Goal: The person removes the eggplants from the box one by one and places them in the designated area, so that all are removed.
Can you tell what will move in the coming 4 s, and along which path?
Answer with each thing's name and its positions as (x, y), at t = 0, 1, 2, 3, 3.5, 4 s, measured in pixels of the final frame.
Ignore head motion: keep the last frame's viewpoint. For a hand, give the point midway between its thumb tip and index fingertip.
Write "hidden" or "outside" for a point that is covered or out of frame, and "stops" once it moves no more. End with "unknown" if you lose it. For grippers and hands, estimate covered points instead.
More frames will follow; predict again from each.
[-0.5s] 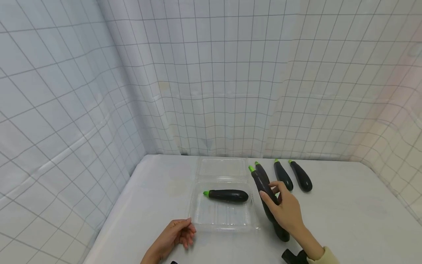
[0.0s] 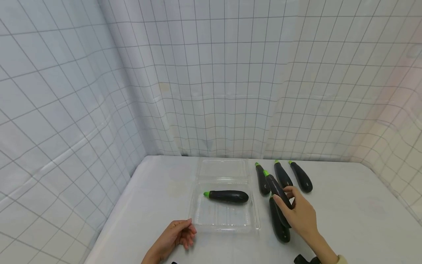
dark purple eggplant with green stem: (279, 197) (295, 207) (298, 215) stops
right hand: (272, 193) (289, 202) (290, 209) (292, 208) (292, 208) (290, 199)

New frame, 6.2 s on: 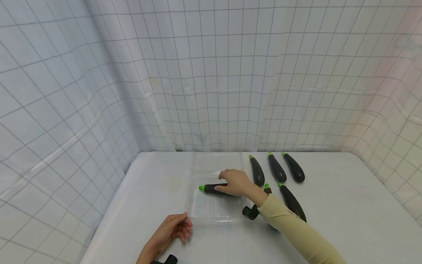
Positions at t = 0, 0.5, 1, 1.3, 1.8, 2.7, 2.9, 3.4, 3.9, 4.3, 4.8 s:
right hand: (211, 183) (212, 187) (213, 189) (214, 190) (215, 192) (215, 193) (214, 192) (212, 190) (210, 190) (209, 188) (207, 186)

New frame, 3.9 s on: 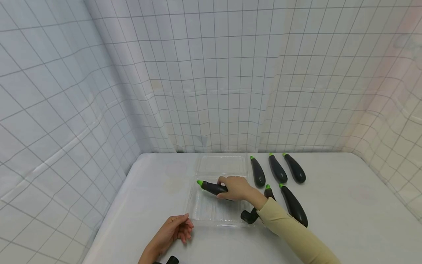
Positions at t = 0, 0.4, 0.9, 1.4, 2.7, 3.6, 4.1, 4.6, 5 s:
dark purple eggplant with green stem: (220, 190) (219, 189) (218, 186) (217, 183) (222, 176) (246, 172) (266, 172) (285, 174) (297, 185)
right hand: (211, 191) (210, 189) (208, 187) (207, 184) (214, 178) (238, 174) (258, 174) (277, 175) (289, 183)

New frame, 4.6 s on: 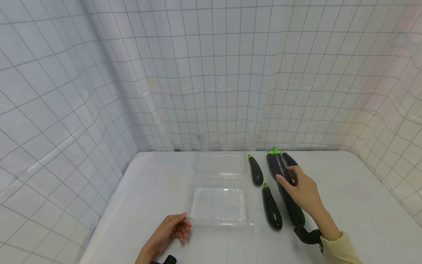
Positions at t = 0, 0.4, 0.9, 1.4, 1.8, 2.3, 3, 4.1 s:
dark purple eggplant with green stem: (283, 172) (295, 183) (301, 189) (304, 195) (305, 199) (306, 202) stops
right hand: (275, 174) (286, 181) (292, 188) (294, 193) (295, 195) (295, 198) stops

